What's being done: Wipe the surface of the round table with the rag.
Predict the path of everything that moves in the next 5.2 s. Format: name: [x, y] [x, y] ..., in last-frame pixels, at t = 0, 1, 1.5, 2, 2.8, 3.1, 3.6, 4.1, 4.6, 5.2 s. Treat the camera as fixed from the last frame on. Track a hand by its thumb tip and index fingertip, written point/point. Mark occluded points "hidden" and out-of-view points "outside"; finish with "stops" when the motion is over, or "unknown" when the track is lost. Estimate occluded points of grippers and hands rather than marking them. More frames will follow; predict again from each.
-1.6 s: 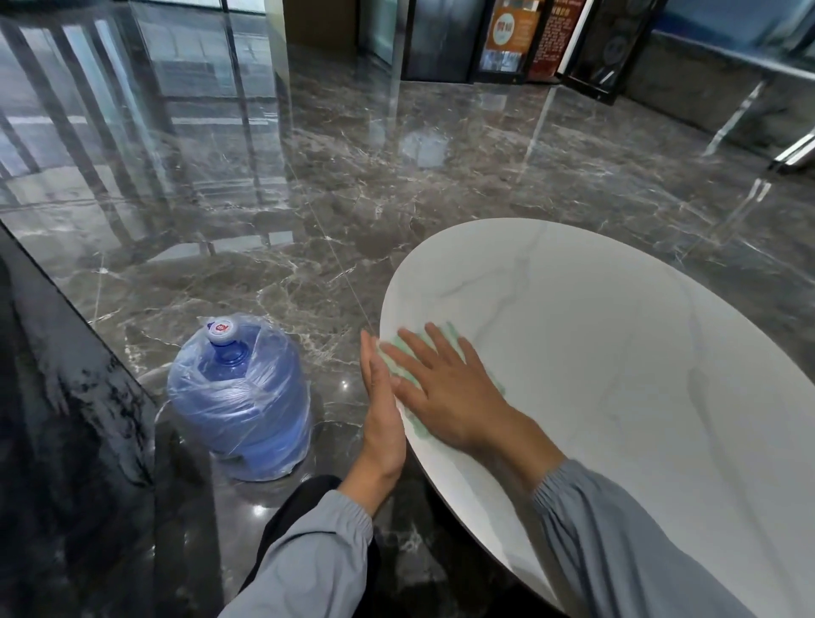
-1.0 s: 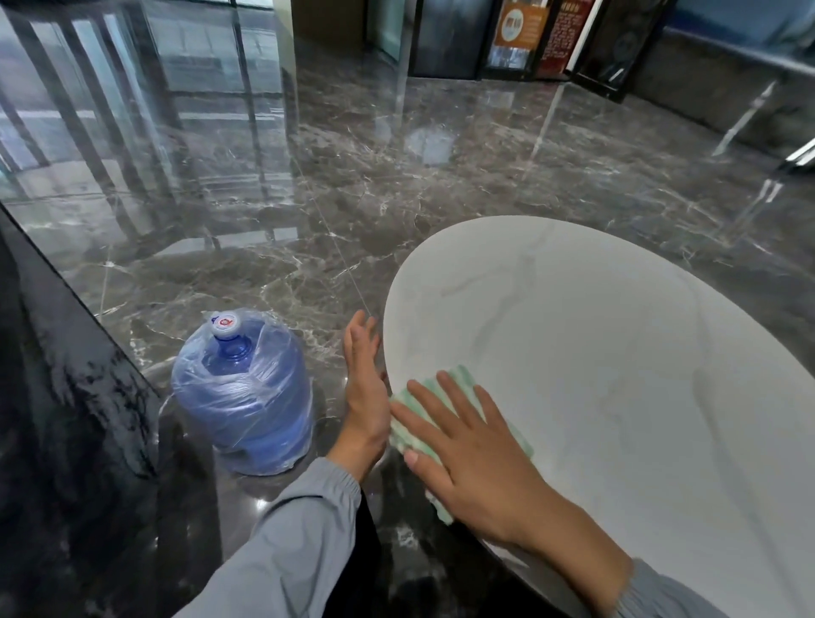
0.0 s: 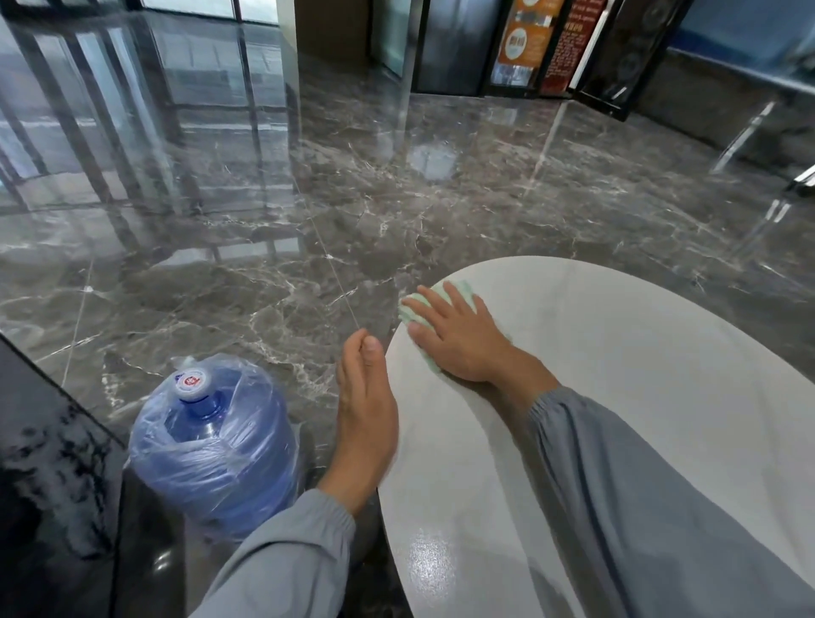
green striped rag: [442, 321] [491, 395] [501, 464] [481, 340] [452, 346] [461, 473] [461, 499] [431, 333] [445, 463] [484, 600]
left hand: [369, 343]/[375, 327] [444, 367]/[422, 358] [444, 370]/[424, 347] [446, 367]/[426, 355] [427, 351]/[413, 319] [387, 350]/[404, 350] [360, 359]/[403, 365] [351, 354]/[360, 334] [364, 359]/[361, 338] [460, 431]/[450, 375]
right hand: [415, 322]/[406, 298] [446, 391]/[441, 349] [458, 461]/[452, 407] [456, 335]/[453, 305] [414, 347]/[403, 314] [406, 481]/[394, 423] [430, 479]/[407, 430] [405, 321]/[399, 298] [393, 452]/[382, 402] [427, 588]/[414, 511]

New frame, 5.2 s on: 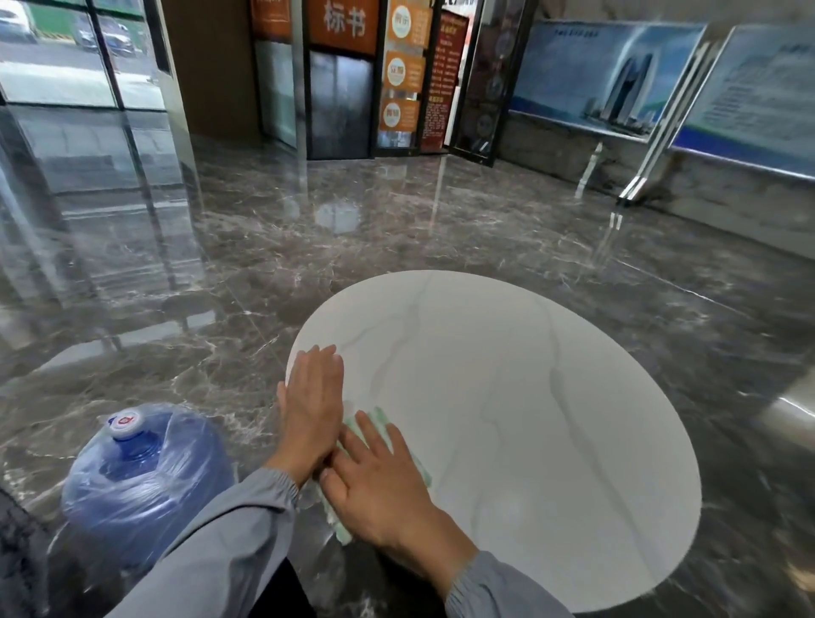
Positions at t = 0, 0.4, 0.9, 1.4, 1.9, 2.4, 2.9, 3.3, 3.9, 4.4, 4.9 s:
green striped rag: [367, 469] [384, 428] [392, 371] [379, 308] [370, 322] [402, 438] [461, 424] [485, 499] [436, 529] [386, 494] [378, 497]
left hand: [329, 361]/[331, 344] [350, 352]/[342, 348] [346, 358]/[336, 368] [331, 360]/[331, 358] [325, 353]/[328, 360] [330, 362]/[323, 368] [333, 381]/[341, 384] [341, 380]/[343, 390] [343, 381]/[342, 388] [342, 380]/[342, 393] [330, 380]/[337, 394]
right hand: [326, 465]/[317, 433] [345, 414]/[341, 382] [361, 358]/[358, 338] [362, 300]/[360, 288] [352, 316]/[348, 302] [374, 434]/[364, 402] [435, 414]/[432, 386] [460, 491]/[449, 450] [407, 527]/[398, 473] [338, 517]/[336, 466] [365, 525]/[338, 475]

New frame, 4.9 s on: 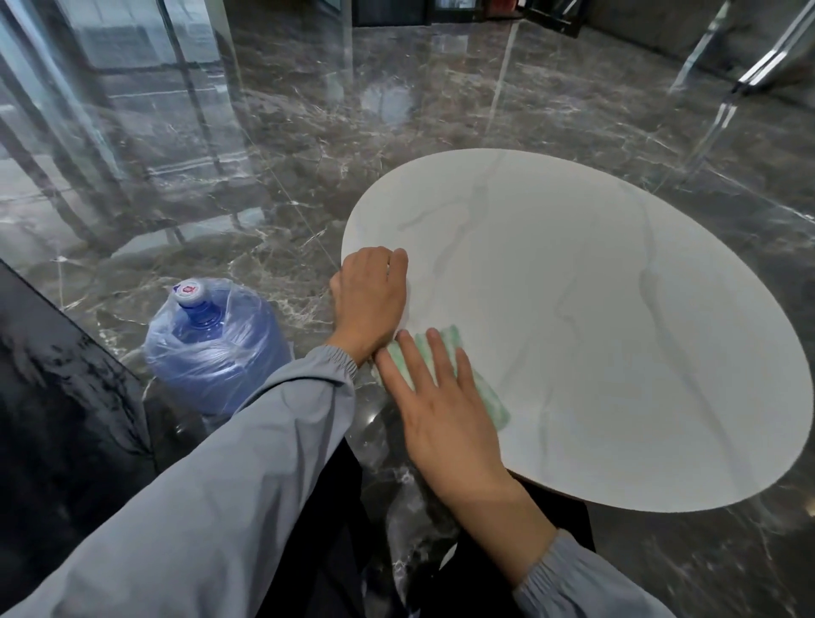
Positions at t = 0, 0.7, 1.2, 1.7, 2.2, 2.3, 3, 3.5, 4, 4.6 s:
green striped rag: [439, 378] [455, 403] [579, 459] [658, 478] [702, 484] [702, 484] [744, 468] [770, 436] [789, 411] [785, 350]
left hand: [391, 256]/[395, 274] [419, 271]/[405, 286] [517, 364]/[511, 356] [519, 372]/[506, 358] [523, 373]/[507, 360] [529, 373]/[518, 362] [540, 390]/[530, 371] [540, 391]/[529, 370] [594, 391]/[581, 368] [598, 389]/[591, 365]
right hand: [426, 403]/[397, 354] [419, 427]/[413, 369] [547, 440]/[559, 401] [654, 468]/[645, 440] [723, 481]/[730, 443] [710, 476]/[754, 457] [732, 459]/[797, 472] [759, 432]/[805, 444] [782, 406]/[791, 420] [794, 347]/[792, 369]

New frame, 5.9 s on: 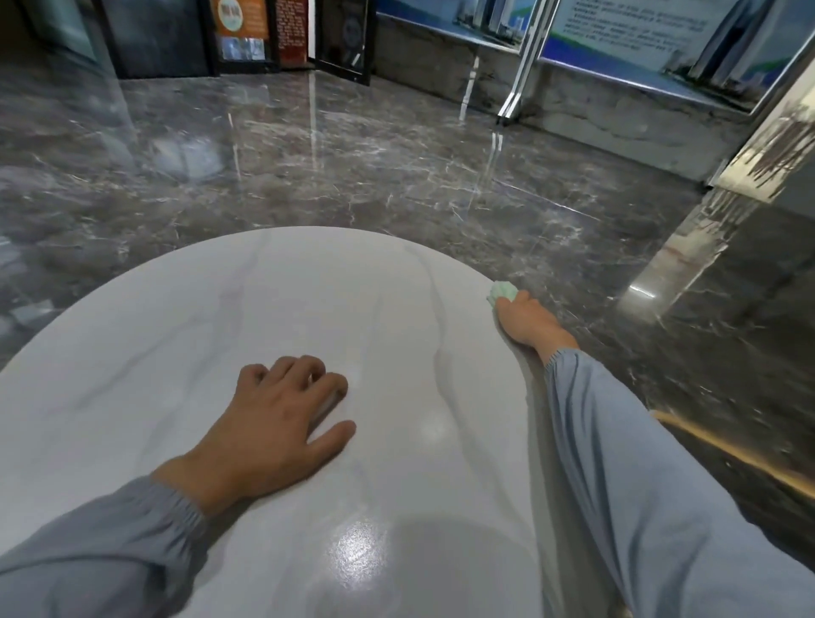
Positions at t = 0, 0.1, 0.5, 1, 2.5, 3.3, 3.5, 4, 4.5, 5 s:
green striped rag: [504, 296] [504, 297] [465, 270] [468, 269] [359, 232] [226, 244] [273, 233] [78, 313] [90, 288] [39, 319]
left hand: [347, 425]/[339, 400] [334, 391]/[327, 370] [321, 377]/[315, 358] [319, 376]/[315, 354] [319, 373]/[309, 353] [266, 366]/[275, 363] [120, 377]/[137, 369] [8, 412]/outside outside outside
right hand: [508, 299]/[525, 302] [508, 299]/[526, 304] [468, 269]/[488, 269] [470, 268]/[487, 274] [366, 228]/[380, 235] [223, 240]/[226, 242] [270, 228]/[286, 228] [75, 302]/[104, 311] [57, 346]/[58, 337] [44, 341]/[40, 342]

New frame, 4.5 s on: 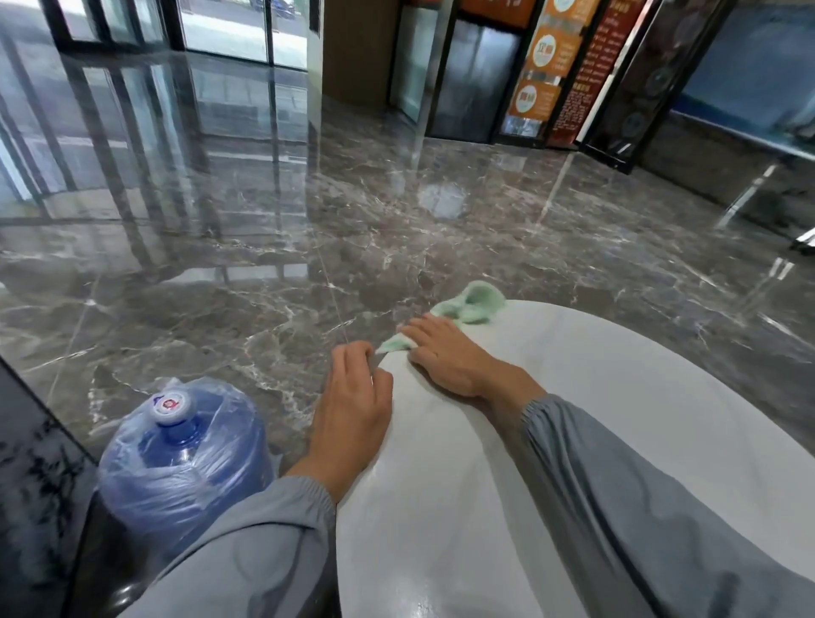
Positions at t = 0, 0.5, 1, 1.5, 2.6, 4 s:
green striped rag: [448, 315] [425, 329] [433, 341] [426, 367] [389, 499] outside
left hand: [374, 369]/[376, 367] [386, 372]/[384, 368] [387, 378]/[386, 372] [381, 378]/[379, 374] [319, 421]/[335, 427] [409, 588]/[397, 573]
right hand: [417, 349]/[407, 338] [427, 349]/[412, 343] [426, 315]/[435, 311] [410, 336]/[410, 334] [351, 485]/[338, 427] outside

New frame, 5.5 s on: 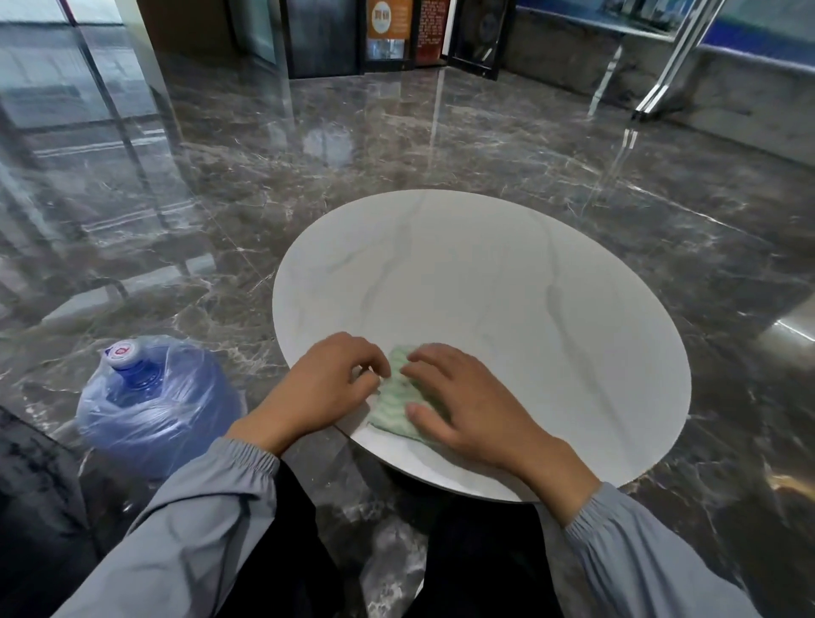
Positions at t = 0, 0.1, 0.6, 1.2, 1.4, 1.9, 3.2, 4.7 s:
green striped rag: [414, 398] [420, 397] [425, 399] [467, 407] [546, 378] [564, 422] [508, 366] [623, 433]
left hand: [371, 374]/[386, 377] [368, 360]/[379, 363] [364, 342]/[366, 345] [365, 343]/[366, 344] [367, 347]/[367, 344] [368, 346]/[366, 342] [369, 348]/[366, 343] [415, 382]/[410, 378]
right hand: [410, 402]/[403, 372] [397, 404]/[383, 361] [397, 414]/[389, 361] [438, 413]/[438, 362] [514, 369]/[527, 336] [533, 407]/[546, 371] [478, 358]/[488, 326] [604, 417]/[621, 389]

